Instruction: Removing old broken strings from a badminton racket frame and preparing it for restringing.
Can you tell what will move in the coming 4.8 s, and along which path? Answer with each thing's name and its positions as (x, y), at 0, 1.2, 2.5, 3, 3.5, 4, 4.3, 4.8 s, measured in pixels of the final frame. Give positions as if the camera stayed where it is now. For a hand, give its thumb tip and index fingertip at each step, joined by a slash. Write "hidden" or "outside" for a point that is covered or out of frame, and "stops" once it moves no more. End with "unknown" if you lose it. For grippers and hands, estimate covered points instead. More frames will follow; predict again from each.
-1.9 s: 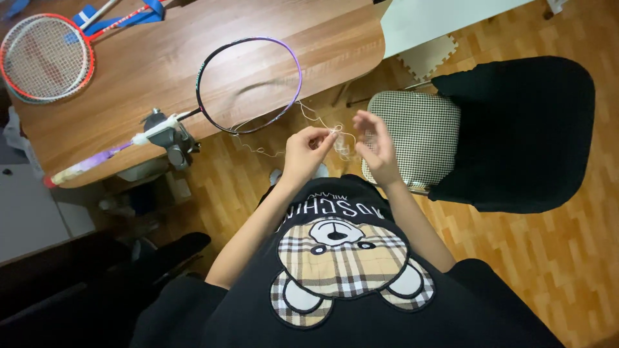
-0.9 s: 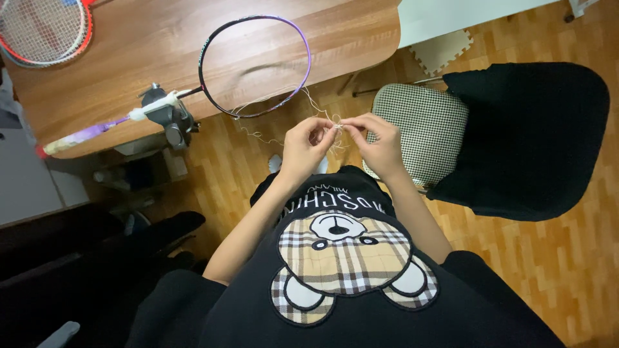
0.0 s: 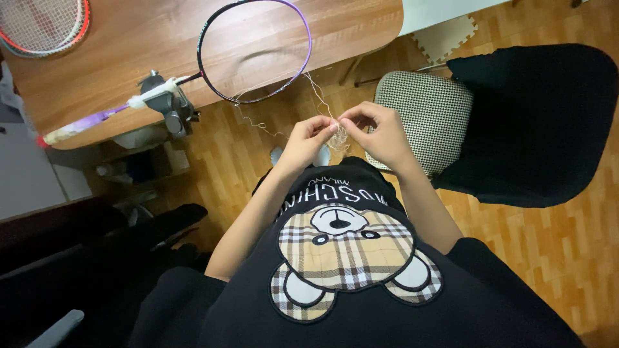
white racket string: (338, 132) (335, 135) (341, 128) (356, 125) (278, 121) (300, 134) (298, 125) (254, 145)
left hand: (335, 127)/(339, 127) (330, 126)/(338, 131) (337, 126)/(338, 135) (229, 114)/(238, 125) (260, 126)/(264, 132) (247, 130)/(240, 123) (250, 116)/(256, 123) (140, 254)/(147, 250)
right hand: (343, 123)/(343, 120) (346, 134)/(350, 127) (341, 135)/(339, 117) (478, 117)/(475, 119) (433, 105)/(437, 102) (352, 125)/(352, 135) (360, 118)/(355, 134) (392, 134)/(393, 150)

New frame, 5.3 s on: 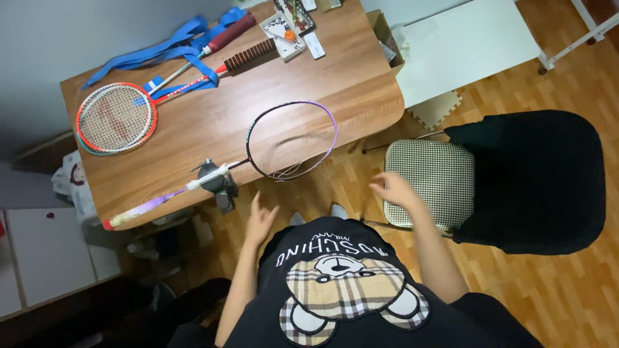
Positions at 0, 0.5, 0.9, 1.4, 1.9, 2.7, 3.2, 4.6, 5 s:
white racket string: (295, 172) (299, 171) (289, 177) (294, 178) (294, 174) (276, 184) (289, 181) (279, 177) (276, 180)
left hand: (276, 210)/(257, 193) (235, 262)/(237, 271) (240, 283)/(239, 288) (268, 203)/(271, 196) (287, 192)/(293, 184) (218, 319)/(222, 320) (275, 186)/(283, 184) (281, 183)/(288, 186) (263, 211)/(268, 219)
right hand: (371, 187)/(374, 180) (281, 194)/(273, 185) (268, 190)/(261, 194) (393, 244)/(393, 243) (386, 253)/(389, 248) (280, 196)/(275, 199) (410, 253)/(414, 246) (404, 243)/(405, 236) (289, 201)/(286, 187)

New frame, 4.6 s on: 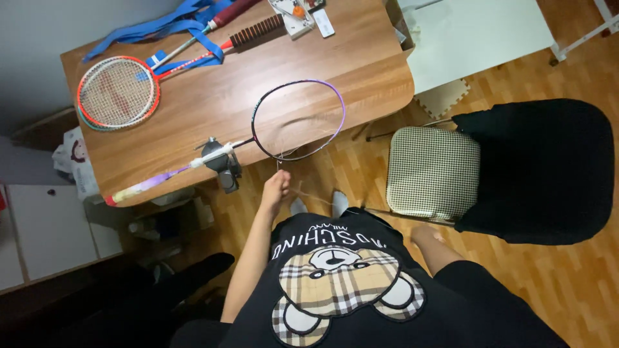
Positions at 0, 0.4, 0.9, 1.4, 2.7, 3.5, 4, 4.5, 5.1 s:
white racket string: (281, 166) (278, 169) (280, 162) (288, 162) (300, 156) stops
left hand: (284, 173)/(290, 176) (264, 200)/(269, 209) (257, 209)/(265, 203) (277, 190)/(272, 160) (286, 157)/(288, 153) stops
right hand: (405, 236)/(407, 228) (292, 191)/(288, 177) (278, 184)/(279, 187) (284, 180)/(280, 182) (308, 163)/(302, 170) stops

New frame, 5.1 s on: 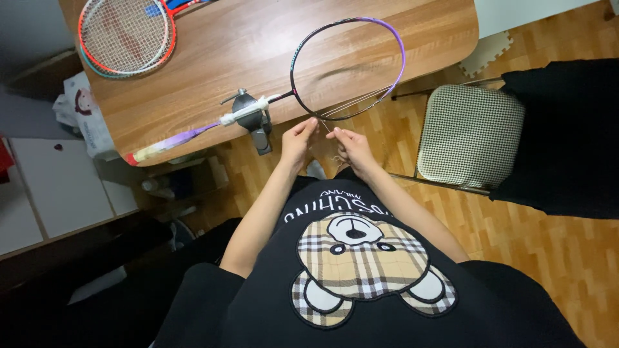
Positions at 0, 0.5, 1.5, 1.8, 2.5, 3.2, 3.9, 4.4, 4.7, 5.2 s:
white racket string: (325, 123) (325, 123) (344, 120) (343, 119) (338, 123) (334, 122) (332, 122) (300, 123) (307, 124) (322, 122)
left hand: (314, 121)/(318, 120) (317, 117)/(314, 109) (373, 79)/(372, 79) (362, 92)/(365, 89) (364, 97)/(365, 99) (360, 96)/(362, 96) (362, 94)/(363, 90) (363, 94)/(364, 90) (359, 110)/(364, 106) (385, 174)/(390, 173)
right hand: (337, 130)/(330, 138) (336, 130)/(328, 138) (327, 134)/(318, 142) (325, 130)/(317, 140) (320, 133)/(312, 148) (319, 129)/(317, 141) (316, 132)/(313, 137) (312, 138)/(307, 136) (359, 113)/(349, 112) (414, 100)/(420, 116)

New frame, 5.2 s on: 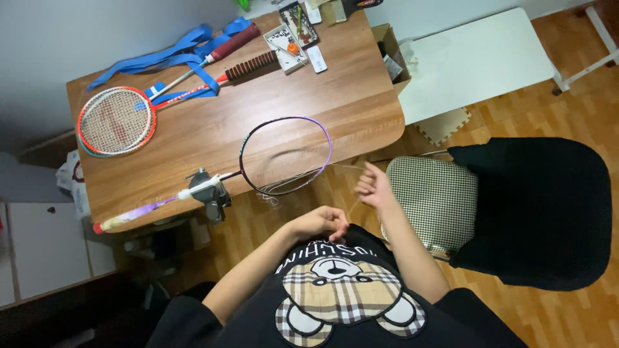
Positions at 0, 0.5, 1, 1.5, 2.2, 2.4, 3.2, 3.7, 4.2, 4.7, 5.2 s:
white racket string: (285, 184) (284, 184) (280, 185) (275, 186) (276, 187) (277, 190) (265, 189) (264, 188) (267, 187) stops
left hand: (342, 229)/(346, 227) (351, 198)/(351, 188) (325, 241)/(328, 239) (281, 234)/(278, 234) (310, 238)/(310, 235) (275, 244)/(273, 246) (339, 197)/(335, 201) (323, 217)/(321, 218) (333, 172)/(333, 170) (324, 195)/(322, 179) (288, 197)/(288, 195)
right hand: (368, 162)/(375, 175) (396, 238)/(393, 248) (331, 172)/(321, 179) (394, 230)/(390, 231) (328, 172)/(316, 181) (344, 156)/(344, 170) (381, 216)/(380, 217) (389, 190)/(394, 191) (389, 199)/(398, 192) (327, 192)/(324, 195) (345, 154)/(343, 153)

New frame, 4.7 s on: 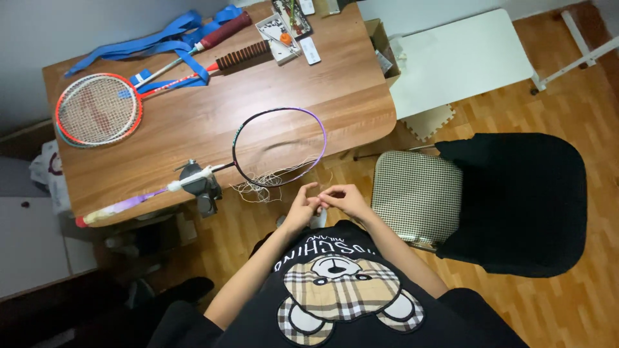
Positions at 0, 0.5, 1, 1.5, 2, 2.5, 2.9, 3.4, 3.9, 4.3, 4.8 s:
white racket string: (261, 187) (262, 188) (285, 192) (260, 200) (275, 186) (273, 204) (250, 222) (275, 183) stops
left hand: (319, 200)/(317, 184) (282, 201)/(282, 199) (264, 188)/(263, 179) (215, 277)/(211, 278) (262, 208)/(244, 193) (257, 231)/(263, 227) (215, 269)/(203, 277) (337, 191)/(333, 176) (329, 228)/(332, 227) (324, 222)/(332, 218) (259, 198)/(246, 183)
right hand: (323, 198)/(320, 200) (342, 159)/(339, 158) (350, 165)/(352, 170) (362, 157)/(360, 165) (381, 163)/(379, 170) (385, 164)/(382, 172) (395, 165)/(392, 172) (415, 225)/(413, 232) (371, 214)/(375, 216) (342, 166)/(345, 171) (367, 178)/(371, 184)

